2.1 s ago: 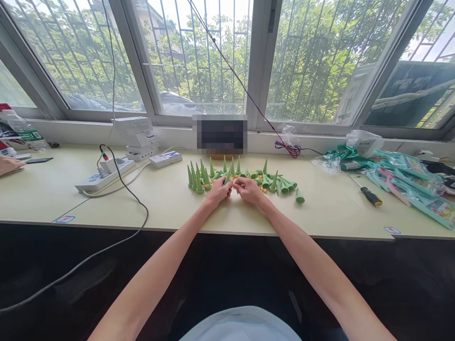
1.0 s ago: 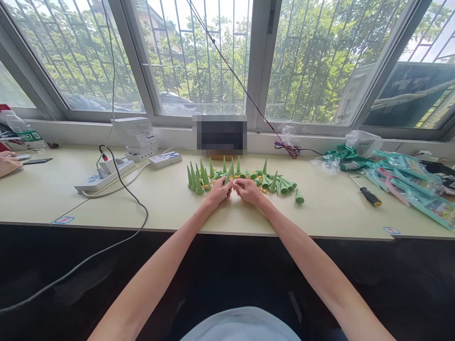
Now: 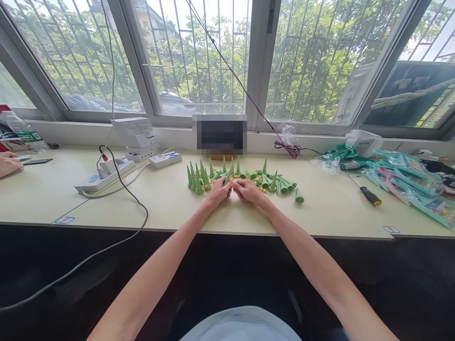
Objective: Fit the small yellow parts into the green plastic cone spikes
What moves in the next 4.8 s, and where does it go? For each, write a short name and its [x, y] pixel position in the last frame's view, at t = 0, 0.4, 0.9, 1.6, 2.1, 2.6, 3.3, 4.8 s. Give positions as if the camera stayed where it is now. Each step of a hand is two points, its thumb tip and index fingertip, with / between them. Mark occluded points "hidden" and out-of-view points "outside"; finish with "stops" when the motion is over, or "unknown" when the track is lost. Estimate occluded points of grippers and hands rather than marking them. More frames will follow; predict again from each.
green plastic cone spike: [227, 177] [228, 177] [228, 177] [233, 180] [238, 182] [238, 183] [227, 177] [211, 180]
left hand: [235, 180]/[229, 186] [235, 180]/[230, 186] [235, 180]/[230, 186] [237, 177]/[238, 187] [239, 179]/[236, 187] [241, 186]/[241, 190] [230, 180]/[228, 181] [215, 179]/[214, 178]
right hand: [231, 182]/[239, 192] [231, 182]/[239, 193] [230, 181]/[239, 193] [238, 173]/[238, 179] [243, 168]/[247, 179] [241, 171]/[245, 181] [242, 170]/[243, 177] [239, 173]/[240, 184]

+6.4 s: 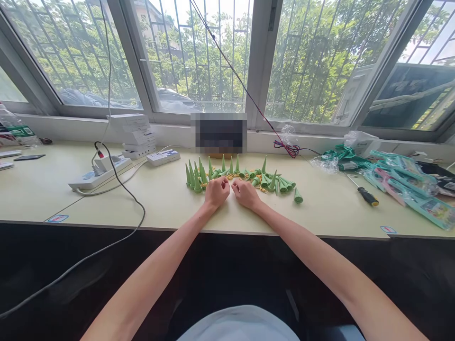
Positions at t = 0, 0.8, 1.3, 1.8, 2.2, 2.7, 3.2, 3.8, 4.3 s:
green plastic cone spike: [218, 173] hidden hidden [214, 173] [220, 175] [232, 175] [233, 179] [227, 174] [227, 176]
left hand: [226, 184]/[229, 187] [226, 186]/[227, 190] [229, 188]/[229, 193] [229, 188]/[230, 193] [231, 191]/[233, 195] [231, 190]/[236, 192] [234, 186]/[233, 178] [231, 182]/[230, 177] [232, 182]/[228, 175]
right hand: [233, 186]/[233, 190] [221, 182]/[215, 178] [216, 179]/[218, 183] [214, 174]/[212, 177] [214, 163]/[212, 163] [235, 166]/[235, 168] [234, 168]/[236, 172] [237, 166]/[236, 171] [234, 181]/[228, 170]

